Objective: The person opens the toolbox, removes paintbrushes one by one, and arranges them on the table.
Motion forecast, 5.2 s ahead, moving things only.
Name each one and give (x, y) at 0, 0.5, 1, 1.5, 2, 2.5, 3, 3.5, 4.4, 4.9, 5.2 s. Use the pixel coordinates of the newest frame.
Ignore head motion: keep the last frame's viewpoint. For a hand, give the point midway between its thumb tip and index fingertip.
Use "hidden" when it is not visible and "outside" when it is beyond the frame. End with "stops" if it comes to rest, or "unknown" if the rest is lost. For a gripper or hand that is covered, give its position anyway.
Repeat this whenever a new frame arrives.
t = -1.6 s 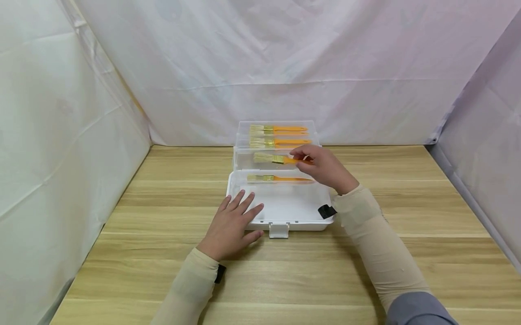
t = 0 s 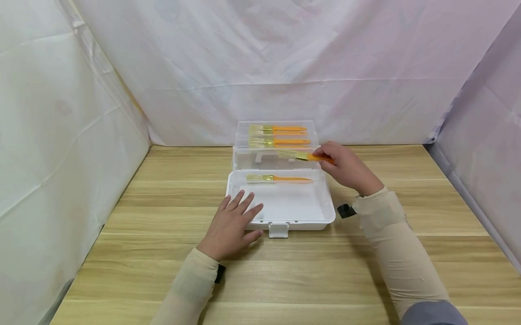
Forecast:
orange-handled paintbrush: (309, 157) (324, 157) (341, 160) (350, 157) (352, 157) (349, 159) (349, 162) stops
right hand: (319, 159) (335, 160) (355, 161) (362, 160) (362, 160) (358, 163) (355, 165) (355, 165) (358, 164) (353, 159) (348, 157)

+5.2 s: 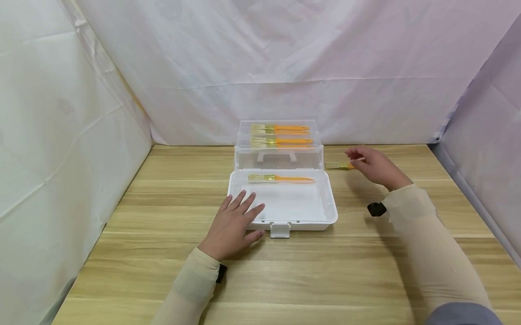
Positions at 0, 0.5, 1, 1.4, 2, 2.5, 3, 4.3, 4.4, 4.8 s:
right hand: (351, 157) (342, 160) (333, 161) (322, 164) (304, 166) (295, 167) (288, 171) stops

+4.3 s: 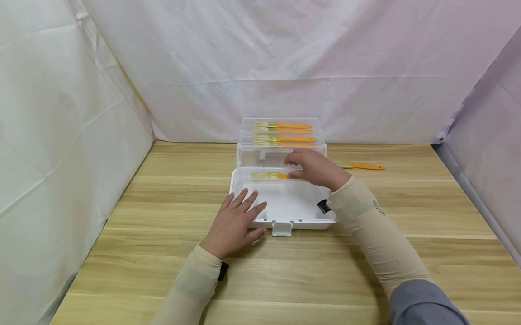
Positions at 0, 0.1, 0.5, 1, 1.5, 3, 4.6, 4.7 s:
orange-handled paintbrush: (283, 176) (283, 176) (284, 174) (284, 174) (286, 173) (287, 163) (294, 159) (295, 159)
right hand: (287, 172) (287, 172) (287, 171) (287, 176) (288, 175) (288, 166) (297, 162) (297, 162)

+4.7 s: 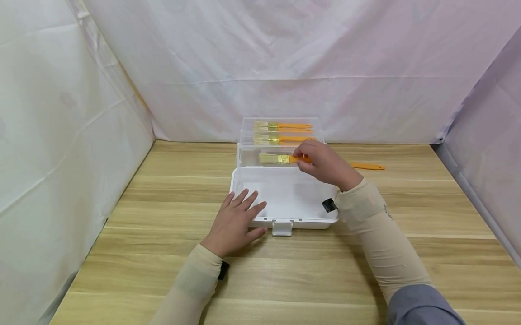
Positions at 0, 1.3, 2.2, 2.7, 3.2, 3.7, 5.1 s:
orange-handled paintbrush: (296, 159) (315, 161) (340, 163) (350, 169) (360, 171) (366, 174) (360, 178)
right hand: (297, 161) (320, 164) (346, 166) (357, 172) (366, 175) (372, 178) (364, 179)

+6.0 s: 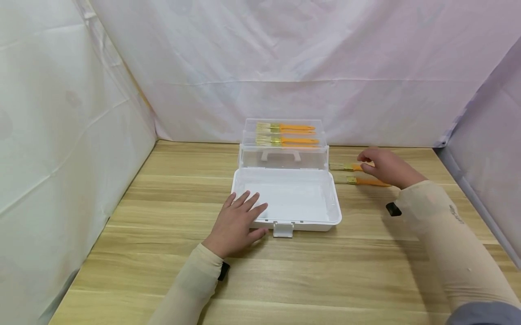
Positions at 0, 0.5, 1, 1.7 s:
right hand: (363, 165) (350, 151) (326, 145) (303, 144)

